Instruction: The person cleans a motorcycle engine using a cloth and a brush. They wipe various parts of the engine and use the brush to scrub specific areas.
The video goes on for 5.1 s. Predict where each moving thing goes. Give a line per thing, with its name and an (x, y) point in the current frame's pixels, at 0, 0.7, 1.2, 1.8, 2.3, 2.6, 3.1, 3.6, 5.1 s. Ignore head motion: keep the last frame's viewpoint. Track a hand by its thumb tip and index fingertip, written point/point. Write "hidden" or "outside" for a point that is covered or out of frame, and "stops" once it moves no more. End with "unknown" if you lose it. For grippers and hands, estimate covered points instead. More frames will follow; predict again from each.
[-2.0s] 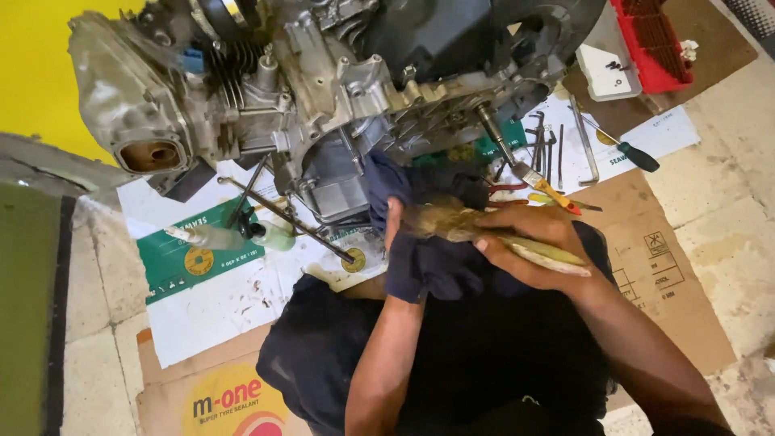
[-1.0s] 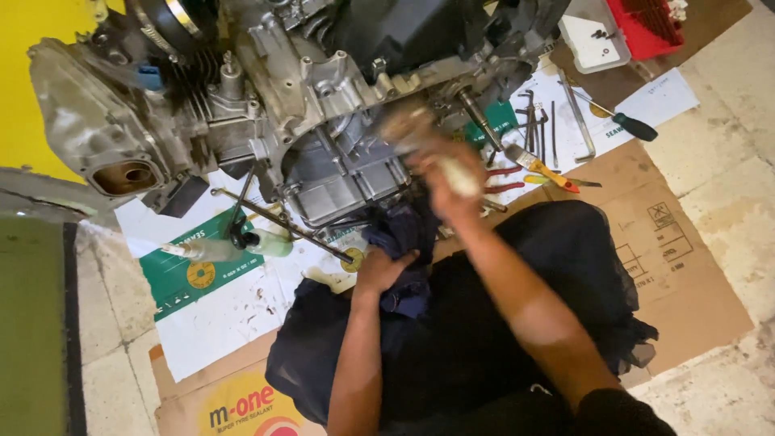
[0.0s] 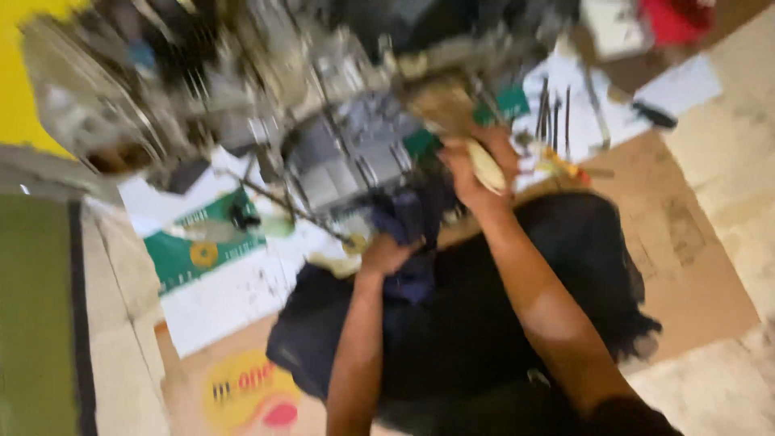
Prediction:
wide paintbrush with pale handle: (463, 131) (462, 140) (477, 133) (543, 88) (546, 89) (534, 94) (563, 77) (384, 143) (456, 143)
navy blue cloth: (407, 240) (412, 227) (413, 228) (413, 225) (415, 224) (414, 225) (413, 224) (410, 246) (409, 230)
left hand: (425, 234)/(408, 241) (429, 233)/(405, 225) stops
right hand: (451, 143)/(461, 139) (459, 138)/(463, 138) (461, 142)/(471, 140) (534, 110)/(541, 96) (535, 108)/(545, 111) (521, 117)/(540, 117) (567, 85)/(572, 80) (380, 159)/(387, 147) (448, 149)/(460, 153)

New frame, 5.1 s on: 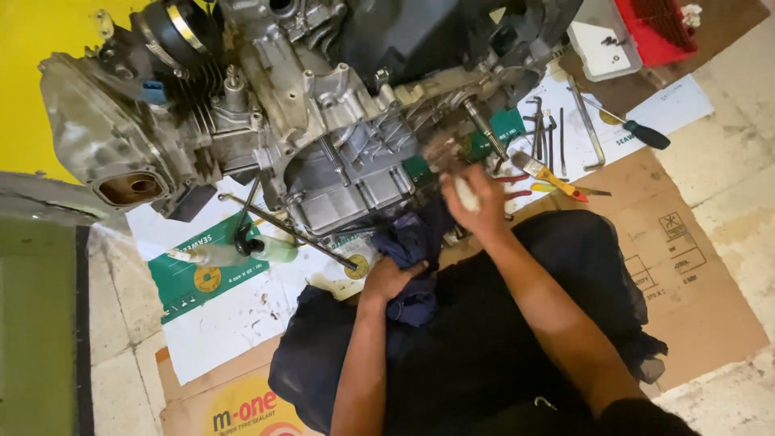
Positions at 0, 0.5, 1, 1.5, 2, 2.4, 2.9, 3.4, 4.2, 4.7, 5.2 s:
wide paintbrush with pale handle: (453, 172) (424, 162) (420, 172) (340, 232) (391, 213) (380, 192) (341, 243) (317, 216) (367, 194) (379, 173) (372, 182)
navy blue cloth: (411, 257) (408, 259) (408, 260) (411, 272) (407, 275) (408, 269) (395, 298) (413, 292) (408, 269) stops
left hand: (431, 260)/(409, 253) (430, 263)/(408, 256) (429, 263)/(408, 255) (423, 262)/(405, 251) (429, 269)/(408, 255) (428, 265)/(405, 256) (341, 246)/(362, 243) (424, 270)/(400, 258) (427, 267)/(403, 259) (426, 265)/(405, 251) (426, 268)/(403, 251)
right hand: (445, 178)/(457, 181) (419, 170)/(429, 169) (417, 183)/(429, 179) (333, 239)/(344, 238) (375, 232)/(388, 224) (374, 207)/(381, 198) (348, 241)/(359, 242) (317, 222)/(309, 214) (377, 203)/(353, 186) (378, 189)/(377, 181) (365, 196)/(360, 191)

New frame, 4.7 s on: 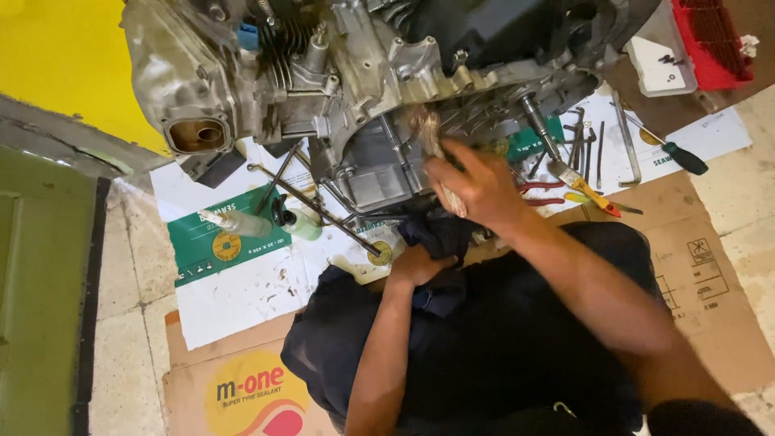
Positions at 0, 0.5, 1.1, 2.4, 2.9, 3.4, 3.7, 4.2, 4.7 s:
wide paintbrush with pale handle: (435, 157) (429, 165) (449, 144) (463, 31) (461, 16) (466, 25) (457, 20) (443, 34) (320, 97)
left hand: (459, 258)/(434, 243) (459, 262)/(432, 243) (460, 261)/(435, 246) (461, 259)/(436, 266) (461, 258)/(430, 252) (460, 259)/(445, 244) (460, 260)/(440, 253) (463, 261)/(440, 271) (461, 260)/(440, 256)
right hand: (431, 174)/(431, 165) (420, 179)/(416, 173) (435, 160)/(439, 150) (449, 47)/(457, 22) (447, 1)/(457, 1) (442, 19)/(471, 15) (438, 28)/(475, 12) (430, 10)/(450, 5) (334, 85)/(356, 74)

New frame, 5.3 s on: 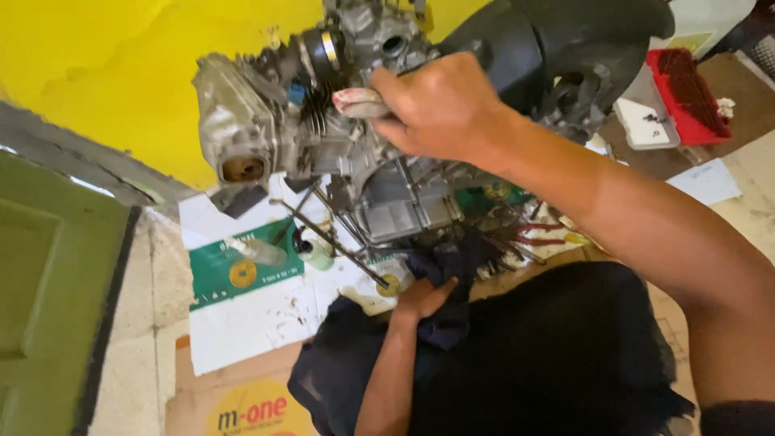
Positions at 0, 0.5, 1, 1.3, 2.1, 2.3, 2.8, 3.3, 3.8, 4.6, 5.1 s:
wide paintbrush with pale handle: (363, 104) (534, 123) (449, 128) (489, 98) (472, 103) (476, 104) (464, 117) (466, 121) (459, 123) (442, 90) (402, 130)
navy blue cloth: (443, 288) (413, 299) (428, 265) (432, 283) (427, 288) (419, 239) (430, 231) (422, 228) (411, 244) (403, 242) (400, 246)
left hand: (458, 278)/(441, 284) (400, 298)/(376, 322) (374, 270)/(387, 249) (413, 280)/(403, 282) (364, 264)/(366, 282) (411, 202)/(380, 204) (431, 183)/(399, 175) (408, 182)/(383, 195) (395, 193)/(351, 182) (406, 190)/(364, 197) (406, 195)/(354, 178)
right hand: (370, 113)/(385, 90) (527, 109)/(542, 109) (435, 127)/(449, 115) (477, 93)/(495, 89) (456, 101)/(473, 104) (461, 100)/(481, 99) (450, 116)/(461, 100) (451, 128)/(453, 118) (440, 131)/(451, 113) (408, 103)/(418, 89) (395, 148)/(386, 115)

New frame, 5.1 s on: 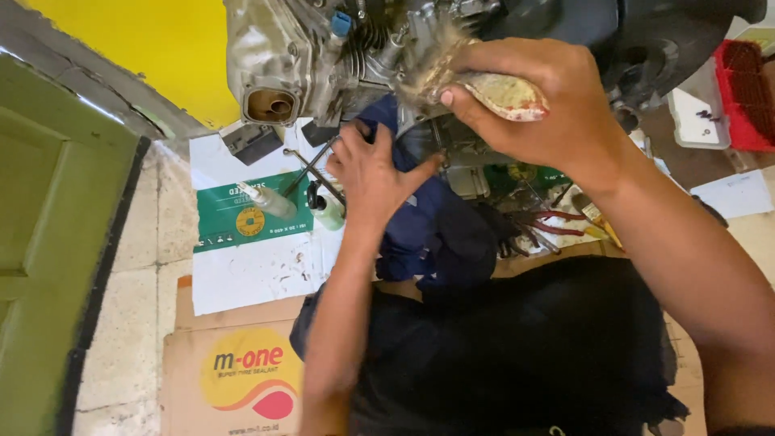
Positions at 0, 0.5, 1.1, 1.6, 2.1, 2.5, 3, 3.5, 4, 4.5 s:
wide paintbrush with pale handle: (466, 82) (502, 16) (410, 66) (413, 92) (434, 13) outside outside outside outside outside
navy blue cloth: (424, 216) (419, 216) (418, 202) (418, 213) (416, 195) (421, 190) (428, 186) (426, 192) (430, 191) (432, 187)
left hand: (439, 162)/(385, 137) (405, 173)/(364, 142) (389, 113)/(368, 91) (374, 169)/(365, 186) (391, 127)/(380, 125) (397, 95)/(359, 59) (413, 130)/(388, 112) (411, 142)/(374, 114) stops
right hand: (455, 103)/(452, 62) (481, 14)/(495, 9) (401, 83)/(384, 59) (409, 105)/(400, 96) outside (431, 6)/(418, 3) outside (438, 13)/(424, 8) outside outside

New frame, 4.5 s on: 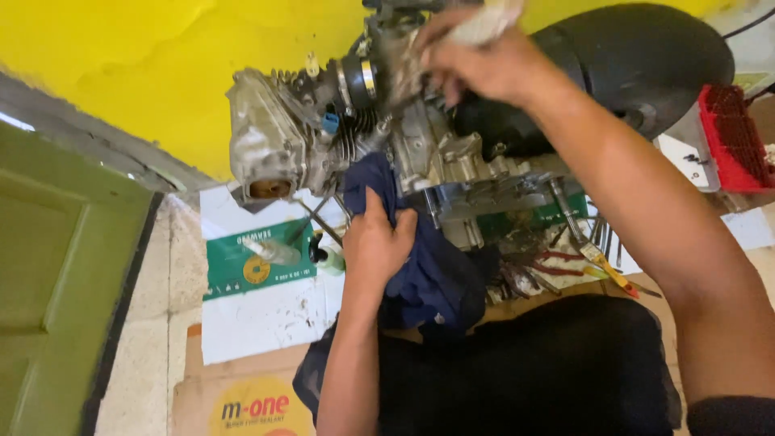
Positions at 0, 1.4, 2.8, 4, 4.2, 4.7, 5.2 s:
wide paintbrush with pale handle: (436, 51) (508, 93) (601, 96) (620, 268) (612, 275) (653, 107) (501, 48)
navy blue cloth: (426, 252) (430, 254) (433, 249) (484, 234) (489, 235) (490, 241) (475, 255)
left hand: (406, 214)/(371, 185) (402, 211)/(364, 185) (479, 246)/(449, 268) (499, 132)/(488, 123) (507, 128)/(492, 119) (520, 127)/(483, 120) (518, 162)/(500, 152)
right hand: (426, 58)/(417, 48) (494, 95)/(502, 106) (589, 100)/(587, 89) (615, 272)/(608, 258) (610, 282)/(606, 265) (634, 125)/(649, 85) (493, 42)/(507, 49)

